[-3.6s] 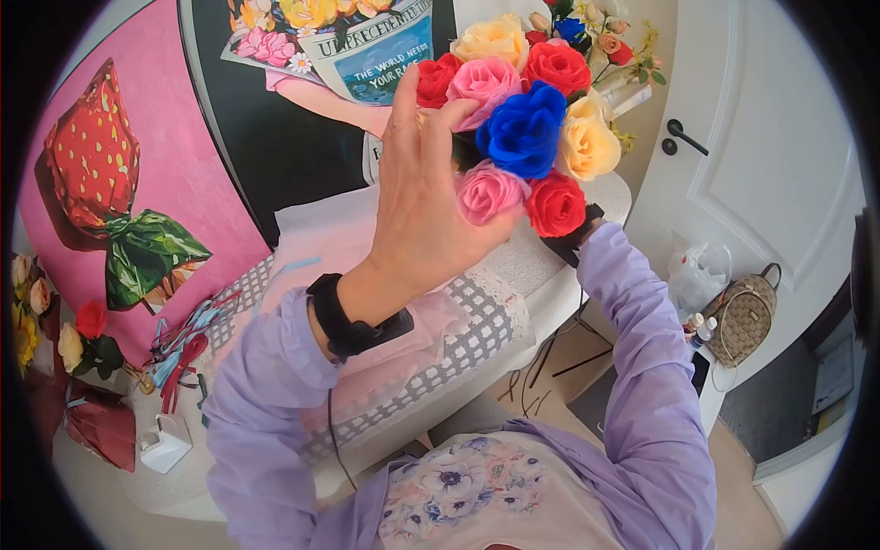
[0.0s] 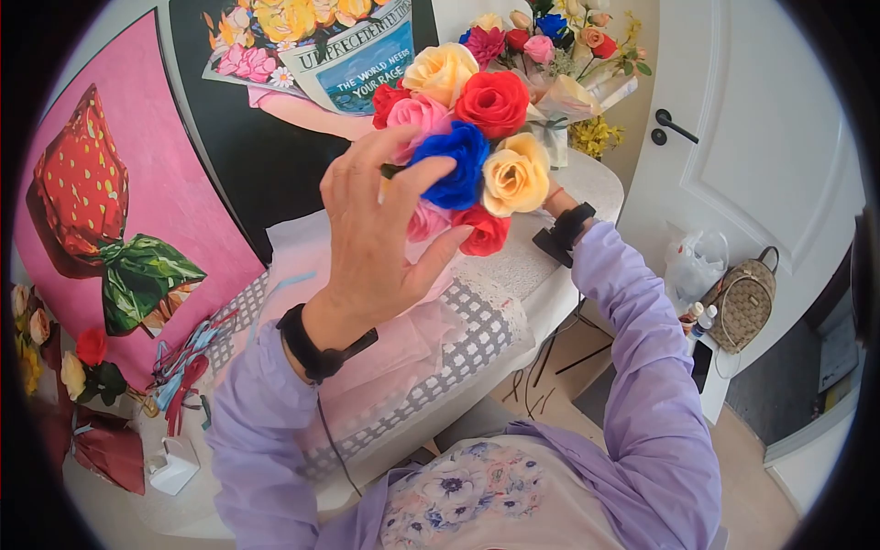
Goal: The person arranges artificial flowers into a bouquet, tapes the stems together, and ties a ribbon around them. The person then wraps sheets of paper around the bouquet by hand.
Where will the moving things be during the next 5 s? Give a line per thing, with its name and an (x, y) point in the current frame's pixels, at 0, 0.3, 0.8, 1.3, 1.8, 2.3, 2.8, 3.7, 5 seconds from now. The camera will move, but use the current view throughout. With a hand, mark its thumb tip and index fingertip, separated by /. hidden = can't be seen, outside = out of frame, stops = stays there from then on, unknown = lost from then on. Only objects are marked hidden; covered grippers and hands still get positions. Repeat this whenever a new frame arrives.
multicolored artificial rose bouquet: hidden (456, 130) (466, 123) (545, 123) (515, 139) (525, 150) (368, 143) (242, 270) (228, 280)
left hand: (459, 229)/(445, 165) (486, 250)/(499, 200) (475, 230)/(473, 186) (443, 172)/(406, 85) (422, 115)/(429, 79) (351, 119)/(362, 92) unknown

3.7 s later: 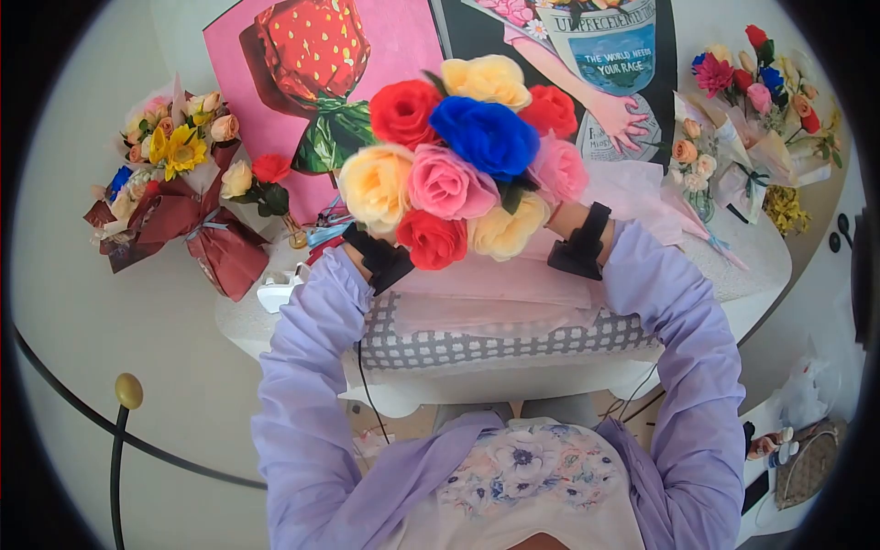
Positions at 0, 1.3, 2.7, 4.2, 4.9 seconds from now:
multicolored artificial rose bouquet: (465, 162) (460, 157) (457, 181) (458, 170) (492, 162)
right hand: (490, 174)/(491, 157) (482, 179)/(475, 159) (498, 179)/(474, 171) (539, 136)/(542, 127) (572, 172)/(539, 159)

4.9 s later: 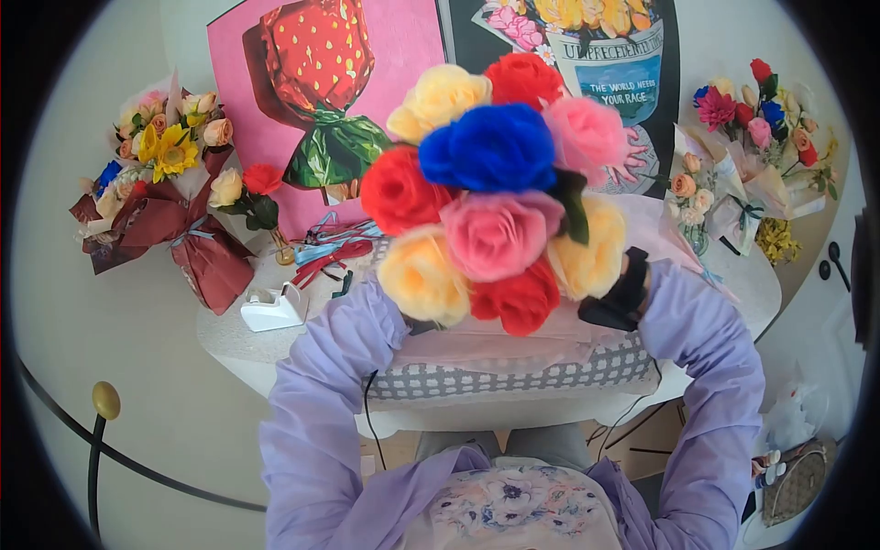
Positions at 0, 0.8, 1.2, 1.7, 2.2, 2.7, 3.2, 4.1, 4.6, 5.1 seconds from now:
multicolored artificial rose bouquet: (498, 192) (533, 203) (543, 209) (548, 217) (534, 232) (534, 227) (521, 211) (496, 105) (453, 140) (475, 120)
right hand: (579, 208)/(545, 192) (598, 209)/(581, 196) (580, 240)/(569, 220) (567, 236)/(547, 226) (597, 249)/(570, 255) (581, 211)/(557, 232) (561, 228)/(544, 207) (522, 181)/(522, 167) (510, 215)/(512, 189) (527, 196)/(521, 193)

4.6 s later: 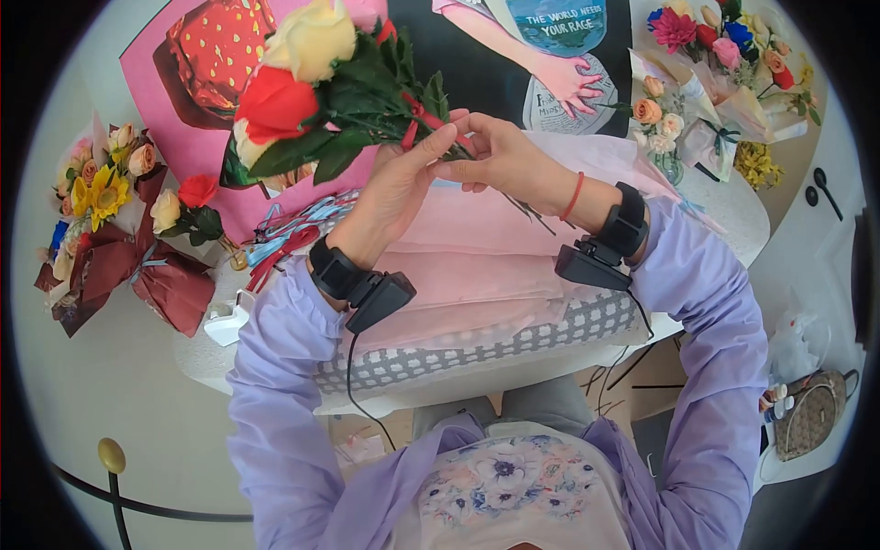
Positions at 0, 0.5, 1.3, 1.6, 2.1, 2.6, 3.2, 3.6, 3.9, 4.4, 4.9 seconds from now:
multicolored artificial rose bouquet: (357, 103) (378, 74) (412, 19) (403, 4) (406, 7) (401, 13) (393, 23) (390, 28) (387, 32) (390, 27) (407, 17)
left hand: (445, 123)/(454, 110) (428, 127)/(426, 114) (444, 84)/(426, 63) (444, 64)/(427, 58) (431, 91)/(410, 78) (419, 82)/(411, 78) (404, 77)/(402, 74) (394, 74)/(393, 76) (394, 77)/(384, 76) (403, 87)/(388, 72) (412, 87)/(392, 63)
right hand: (438, 172)/(441, 142) (451, 146)/(449, 144) (488, 71)/(453, 101) (495, 69)/(444, 101) (505, 58)/(441, 96) (500, 61)/(438, 102) (486, 68)/(438, 110) (483, 76)/(441, 116) (482, 77)/(438, 118) (488, 66)/(435, 112) (485, 78)/(434, 93)

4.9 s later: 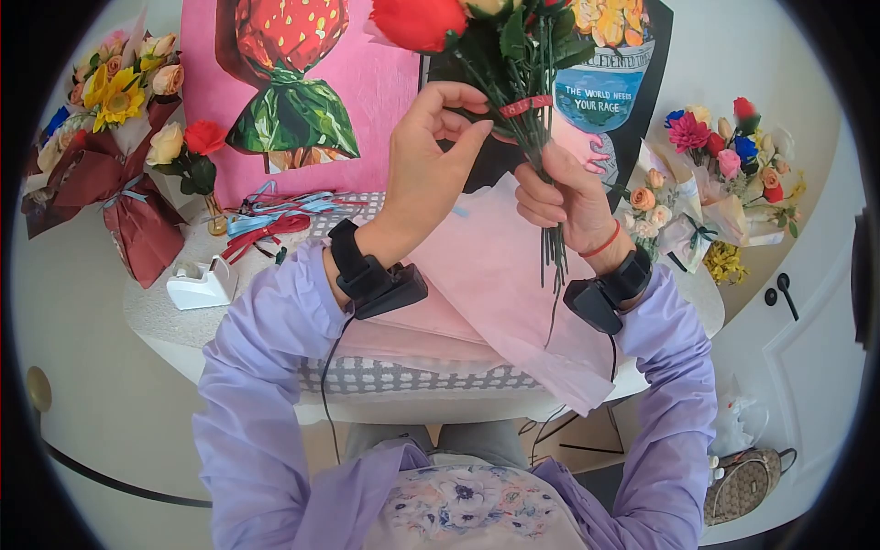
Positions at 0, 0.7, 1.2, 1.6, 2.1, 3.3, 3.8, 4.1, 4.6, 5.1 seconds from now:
multicolored artificial rose bouquet: (512, 62) (523, 68) (500, 52) (498, 50) (450, 83) (591, 145) (582, 194) (515, 239) (483, 246) (468, 162)
left hand: (488, 123)/(480, 95) (517, 121)/(511, 114) (522, 137)/(502, 117) (515, 146)/(498, 106) (528, 136)/(516, 124) (505, 239)/(505, 200) (472, 136)/(491, 140) (533, 134)/(522, 145) (518, 216)/(511, 213) (431, 69)/(445, 57)
right hand: (553, 141)/(504, 136) (550, 138)/(528, 157) (524, 154)/(523, 122) (528, 153)/(538, 114) (528, 164)/(549, 116) (604, 179)/(605, 172) (605, 195)/(603, 188) (588, 196)/(588, 184) (568, 194)/(574, 190) (591, 179)/(592, 167)

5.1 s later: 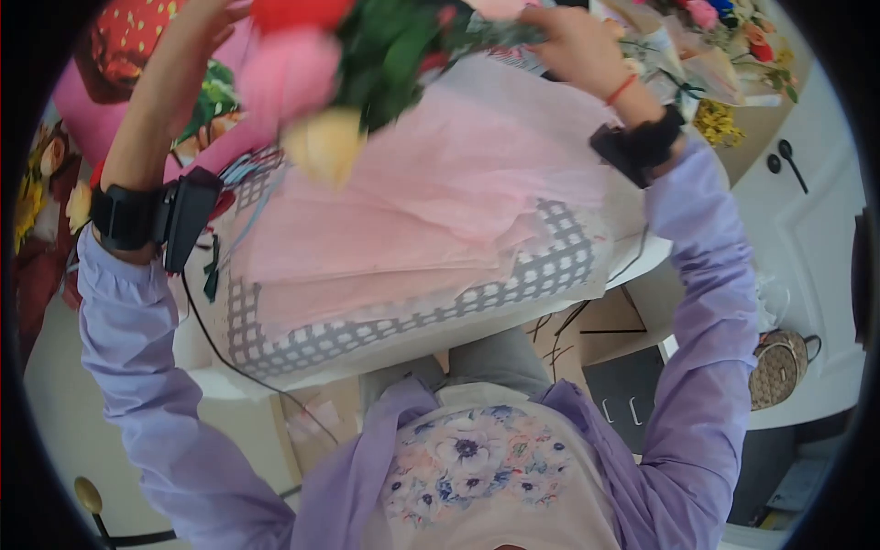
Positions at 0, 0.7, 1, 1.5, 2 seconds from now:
multicolored artificial rose bouquet: (364, 62) (478, 4) (464, 27) (480, 26) (500, 14)
light blue ribbon: (272, 186) (272, 186) (301, 131) (233, 176) hidden
left hand: outside (293, 152)/(298, 132) (314, 140)/(311, 137) (242, 141)/(243, 122) (320, 150)/(323, 140)
right hand: (527, 36)/(525, 22) (548, 72)/(559, 94) (547, 106)/(561, 127) (554, 99)/(564, 118) (568, 92)/(570, 113)

